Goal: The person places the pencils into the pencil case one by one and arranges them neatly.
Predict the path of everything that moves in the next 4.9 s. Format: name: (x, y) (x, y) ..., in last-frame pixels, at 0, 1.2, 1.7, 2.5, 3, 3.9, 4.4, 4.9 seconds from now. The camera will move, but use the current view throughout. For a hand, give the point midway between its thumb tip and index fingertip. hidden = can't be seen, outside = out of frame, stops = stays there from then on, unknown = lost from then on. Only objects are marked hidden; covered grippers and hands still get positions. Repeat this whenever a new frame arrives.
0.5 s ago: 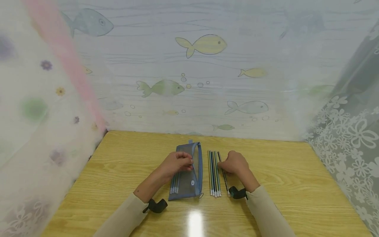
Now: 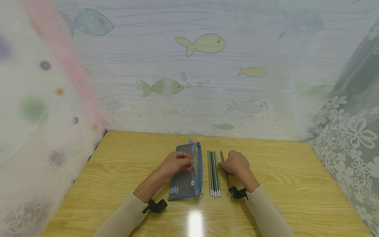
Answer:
dark striped pencil: (226, 174) (205, 169) (197, 168) (195, 167) hidden hidden hidden hidden
right hand: (223, 165) (204, 162) (196, 161) (196, 161) (197, 161) (217, 163) (218, 167) (220, 167)

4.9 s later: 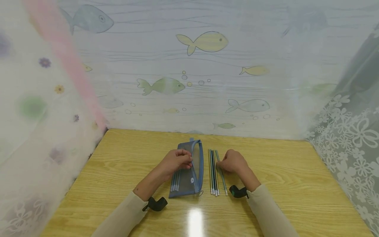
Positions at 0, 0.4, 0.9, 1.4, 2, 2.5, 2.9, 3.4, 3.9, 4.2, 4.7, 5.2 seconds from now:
green striped pencil: (222, 172) (224, 173) (222, 172) (216, 172) (207, 168) (200, 168) (198, 166) (199, 165) hidden hidden hidden hidden
right hand: (220, 167) (221, 166) (219, 165) (214, 165) (205, 164) (197, 160) (196, 158) (196, 157) (197, 157) (201, 157) (211, 159) (216, 164)

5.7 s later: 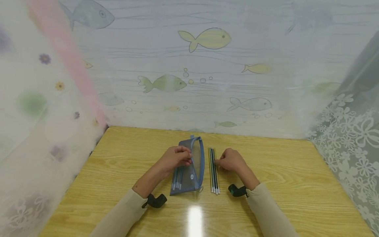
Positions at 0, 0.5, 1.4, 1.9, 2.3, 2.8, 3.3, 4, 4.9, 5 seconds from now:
yellow striped pencil: (216, 171) (220, 171) (219, 169) (211, 169) (206, 166) (201, 164) (199, 164) (198, 164) hidden hidden
right hand: (217, 165) (218, 165) (217, 162) (210, 160) (204, 158) (199, 156) (197, 156) (196, 156) (207, 157) (210, 159)

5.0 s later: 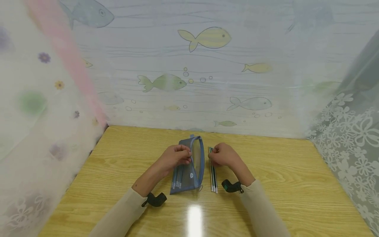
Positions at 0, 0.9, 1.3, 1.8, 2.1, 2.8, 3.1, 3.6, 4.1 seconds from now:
dark striped pencil: (214, 170) (215, 170) (217, 171) (218, 170) (217, 169) (209, 166) (208, 166) (201, 163) (198, 161)
right hand: (210, 158) (214, 165) (214, 164) (214, 162) (215, 162) (208, 159) (206, 158) (199, 155) (197, 152)

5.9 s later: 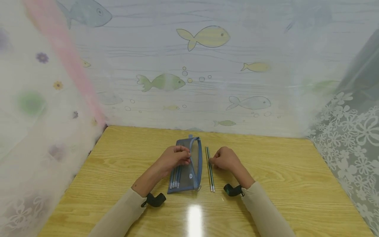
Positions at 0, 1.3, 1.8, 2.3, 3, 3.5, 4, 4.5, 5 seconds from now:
green striped pencil: (211, 169) (213, 167) (204, 165) (197, 163) (193, 165) hidden hidden hidden hidden
right hand: (211, 163) (211, 161) (204, 158) (196, 155) (194, 155) (205, 156) (210, 163) stops

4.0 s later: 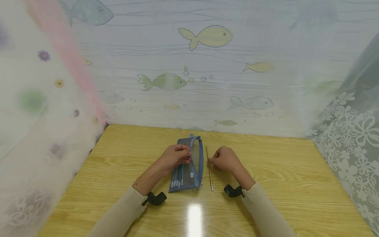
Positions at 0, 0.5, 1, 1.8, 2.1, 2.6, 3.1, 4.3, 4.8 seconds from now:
yellow striped pencil: (210, 168) (212, 169) (213, 169) (210, 166) (207, 166) (199, 163) (196, 163) hidden hidden
right hand: (211, 163) (211, 165) (211, 165) (209, 162) (205, 162) (198, 156) (195, 155) (198, 150) (213, 153)

